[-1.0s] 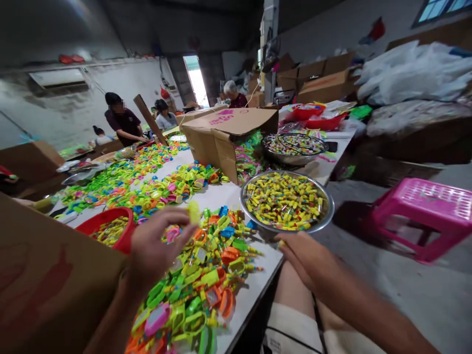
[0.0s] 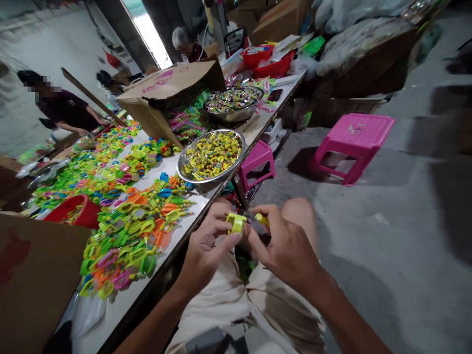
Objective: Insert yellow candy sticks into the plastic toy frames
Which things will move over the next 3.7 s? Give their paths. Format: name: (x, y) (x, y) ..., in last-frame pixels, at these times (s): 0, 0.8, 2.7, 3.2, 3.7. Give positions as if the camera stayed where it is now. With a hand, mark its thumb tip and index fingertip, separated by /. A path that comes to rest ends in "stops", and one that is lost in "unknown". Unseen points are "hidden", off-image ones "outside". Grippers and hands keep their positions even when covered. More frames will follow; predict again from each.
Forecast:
yellow-green plastic toy frame: (236, 223) (222, 230) hidden hidden hidden
yellow candy stick: (262, 219) (234, 244) hidden hidden hidden
left hand: (238, 235)/(240, 234) (216, 246)/(227, 240) (87, 203)/(91, 211) unknown
right hand: (251, 225)/(250, 213) (230, 245)/(229, 238) unknown

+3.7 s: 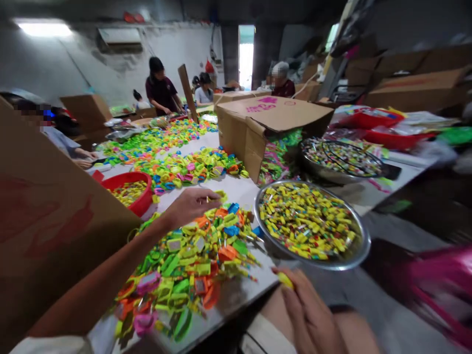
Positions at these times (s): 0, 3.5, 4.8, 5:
yellow-green plastic toy frame: hidden (274, 248) outside outside
left hand: (220, 203)/(219, 203) (256, 247)/(262, 251) outside outside

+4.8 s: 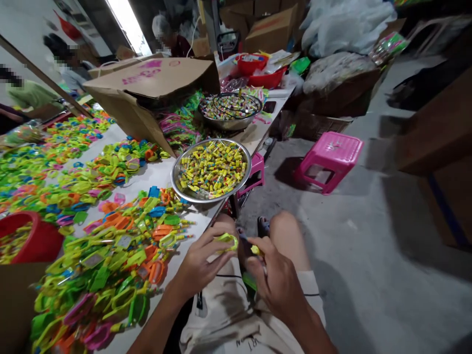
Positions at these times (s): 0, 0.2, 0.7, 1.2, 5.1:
yellow-green plastic toy frame: (227, 242) (232, 239) (241, 249) (217, 259) hidden
yellow candy stick: (256, 251) (252, 247) (258, 246) (233, 263) hidden
left hand: (231, 253)/(236, 250) (233, 248)/(243, 243) (243, 256)/(252, 252) (213, 265)/(222, 263) (175, 253)/(189, 244)
right hand: (251, 256)/(246, 244) (251, 249)/(247, 249) (251, 247)/(243, 253) (227, 265)/(219, 262) (206, 276)/(194, 258)

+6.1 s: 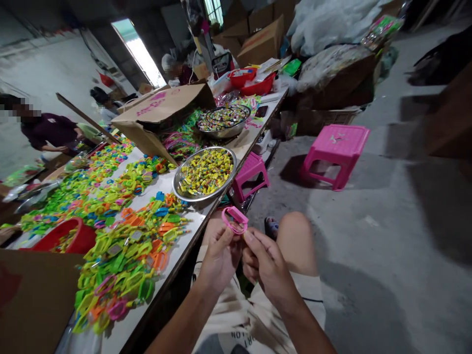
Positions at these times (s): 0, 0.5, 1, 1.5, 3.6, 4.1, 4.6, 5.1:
pink plastic toy frame: (216, 230) (223, 246) (218, 262) (221, 257) hidden hidden hidden hidden
yellow candy stick: (216, 253) (238, 262) (248, 275) (240, 281) hidden hidden hidden hidden
pink plastic toy frame: hidden hidden hidden hidden hidden (90, 213) (152, 213) (165, 228)
yellow candy stick: hidden hidden hidden hidden hidden (128, 241) (163, 226) (181, 242)
right hand: (244, 233)/(239, 243) (234, 251)/(237, 283) (230, 275)/(223, 264) (229, 273)/(215, 265) unknown

